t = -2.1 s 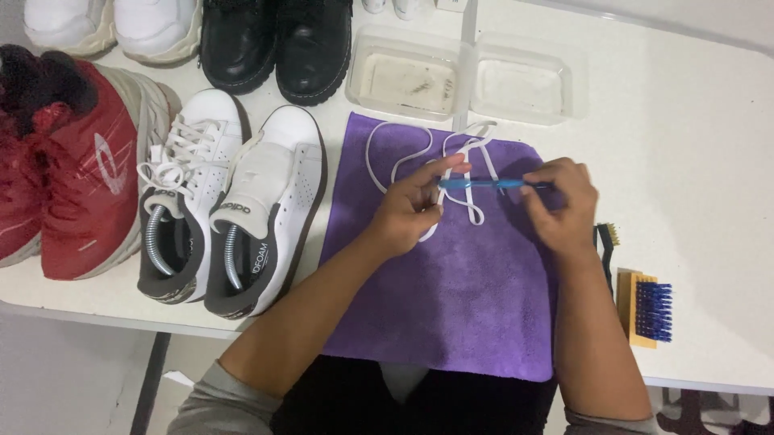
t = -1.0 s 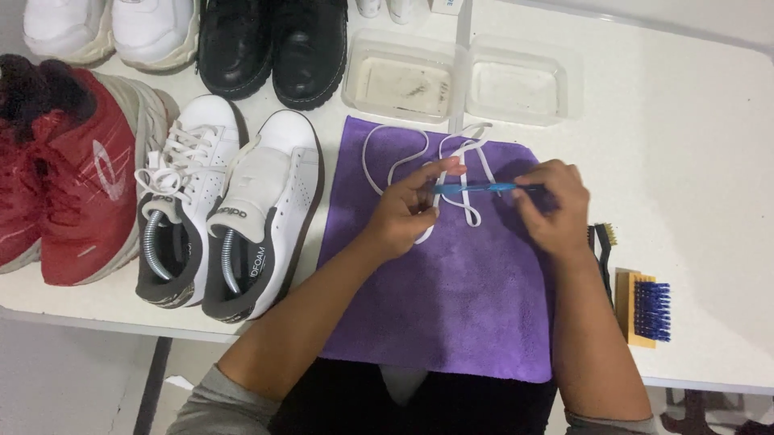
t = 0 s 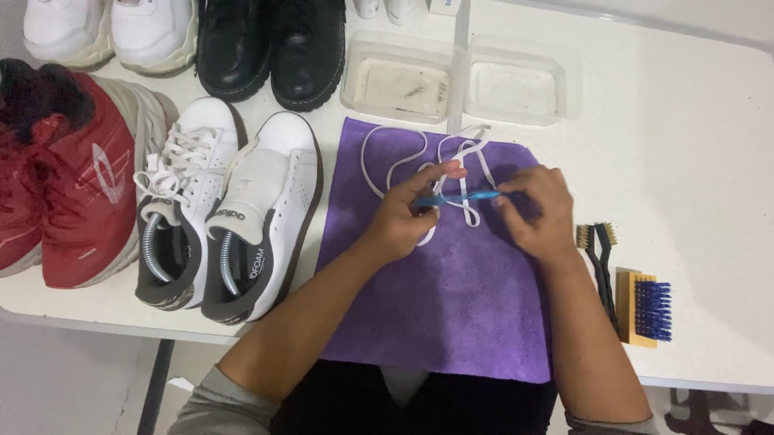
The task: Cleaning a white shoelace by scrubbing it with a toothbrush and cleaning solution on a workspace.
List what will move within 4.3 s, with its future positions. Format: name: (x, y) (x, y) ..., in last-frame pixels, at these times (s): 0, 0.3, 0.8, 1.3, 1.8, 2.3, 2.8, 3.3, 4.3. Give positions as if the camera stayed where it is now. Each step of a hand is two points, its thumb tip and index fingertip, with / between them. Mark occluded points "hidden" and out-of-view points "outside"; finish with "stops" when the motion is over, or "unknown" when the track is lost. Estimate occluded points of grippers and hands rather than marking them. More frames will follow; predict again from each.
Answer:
blue toothbrush: (469, 197) (487, 187) (471, 190) (491, 181) (476, 191) (493, 185) (484, 191) (469, 197) (474, 198)
right hand: (495, 195)/(500, 190) (511, 188)/(517, 182) (500, 190)/(504, 185) (519, 181)/(521, 179) (501, 189)/(507, 185) (519, 185)/(526, 179) (508, 190)/(512, 185) (496, 193)/(500, 188) (502, 194)/(506, 189)

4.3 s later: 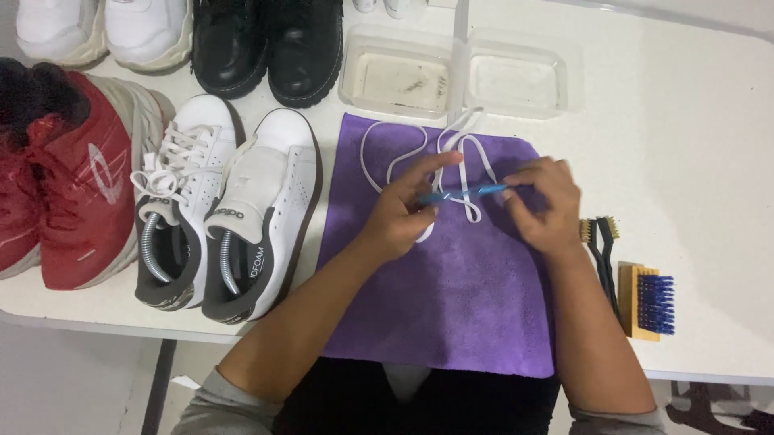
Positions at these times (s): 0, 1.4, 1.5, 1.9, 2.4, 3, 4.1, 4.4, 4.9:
blue toothbrush: (473, 192) (493, 191) (499, 190) (517, 181) (506, 175) (502, 153) (487, 131) (475, 114) (469, 104)
white shoelace: (438, 176) (461, 179) (461, 179) (463, 177) (461, 172) (458, 170) (429, 170) stops
left hand: (438, 215)/(459, 154) (457, 225)/(478, 164) (452, 223)/(473, 174) (457, 219)/(482, 180) (450, 218)/(476, 193) (440, 209)/(466, 181) (418, 196)/(439, 151) stops
right hand: (501, 188)/(505, 182) (462, 214)/(465, 208) (466, 207)/(470, 203) (478, 192)/(483, 193) (473, 200)/(476, 190) (494, 184)/(500, 158) (514, 162)/(507, 142) (510, 139)/(500, 124) (509, 124)/(499, 112)

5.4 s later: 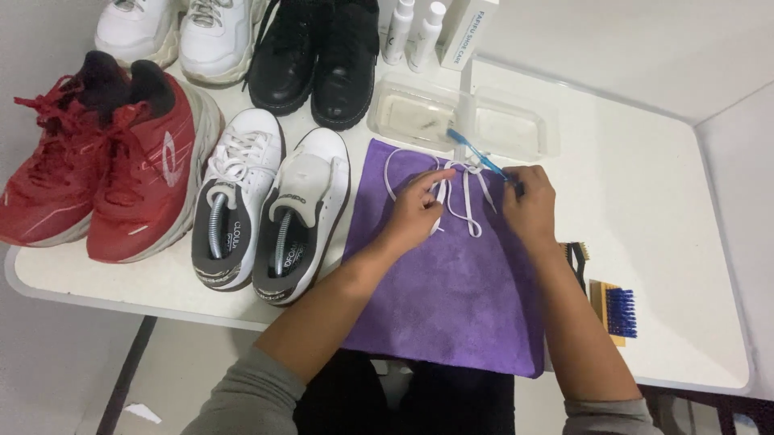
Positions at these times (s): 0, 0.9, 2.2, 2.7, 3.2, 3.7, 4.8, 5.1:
blue toothbrush: (485, 162) (496, 169) (484, 203) (492, 194) (487, 205) (493, 195) (474, 201) (478, 204)
left hand: (434, 212)/(454, 173) (436, 208)/(455, 174) (443, 214)/(461, 172) (445, 215)/(462, 174) (445, 215)/(461, 174) (443, 215)/(460, 175) (449, 213)/(467, 172) (451, 216)/(469, 173)
right hand: (512, 183)/(507, 171) (520, 192)/(514, 180) (503, 203)/(508, 200) (514, 197)/(518, 196) (508, 202)/(513, 200) (513, 196)/(519, 195) (492, 201)/(498, 198) (498, 203)/(503, 199)

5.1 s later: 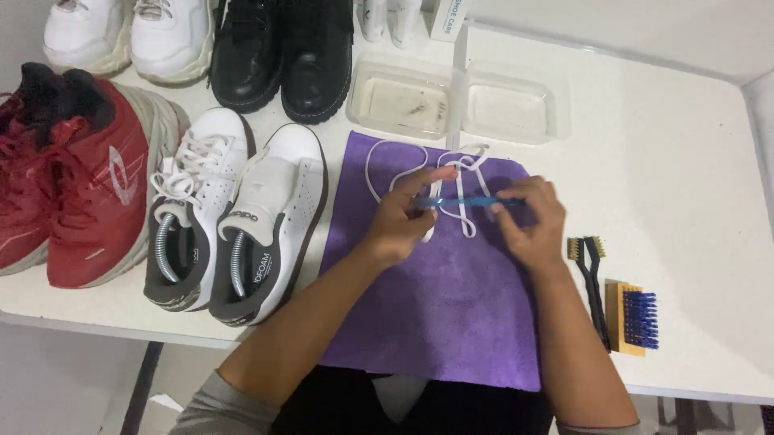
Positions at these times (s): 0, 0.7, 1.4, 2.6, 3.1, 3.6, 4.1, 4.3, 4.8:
blue toothbrush: (470, 202) (464, 204) (468, 202) (480, 195) (488, 191) (467, 204) (480, 196) (479, 197) (464, 204)
right hand: (493, 200)/(500, 195) (487, 202)/(494, 198) (492, 203)/(498, 197) (505, 197)/(512, 191) (510, 194)/(519, 189) (493, 202)/(500, 198) (508, 198)/(515, 193) (503, 197)/(509, 195) (486, 203)/(494, 197)

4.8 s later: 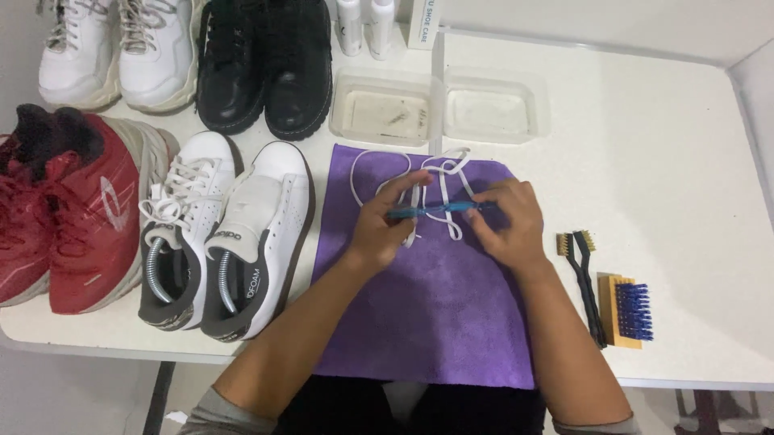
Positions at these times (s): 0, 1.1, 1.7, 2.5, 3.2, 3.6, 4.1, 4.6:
blue toothbrush: (445, 208) (445, 210) (468, 193) (456, 202) (466, 195) (455, 202) (445, 211) (478, 191)
right hand: (466, 206)/(474, 199) (470, 206)/(477, 200) (492, 193)/(498, 190) (479, 203)/(486, 197) (488, 198)/(495, 192) (477, 202)/(485, 197) (470, 209)/(478, 203) (503, 192)/(510, 188)

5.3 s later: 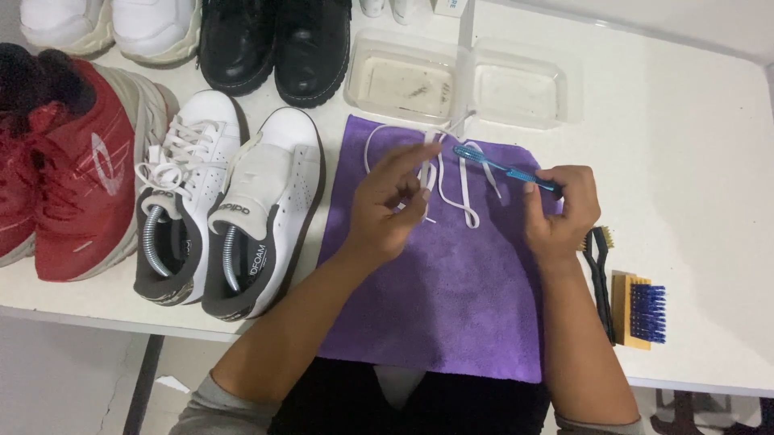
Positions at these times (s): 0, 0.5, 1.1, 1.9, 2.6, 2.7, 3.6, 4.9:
blue toothbrush: (509, 172) (476, 196) (473, 196) (494, 204) (617, 186) (620, 189) (646, 200) (541, 174)
white shoelace: (431, 173) (432, 171) (444, 178) (460, 173) (468, 191) (467, 192) (464, 189) (459, 187)
left hand: (424, 194)/(434, 151) (425, 203)/(421, 135) (439, 211)/(453, 162) (467, 223)/(488, 176) (458, 236)/(483, 220) (456, 236)/(480, 222) (419, 192)/(424, 197) (428, 191)/(444, 180)
right hand: (530, 177)/(538, 175) (501, 194)/(508, 190) (499, 194)/(506, 189) (452, 217)/(458, 219) (563, 168)/(549, 176) (567, 169)/(553, 178) (590, 172)/(572, 180) (510, 177)/(502, 170)

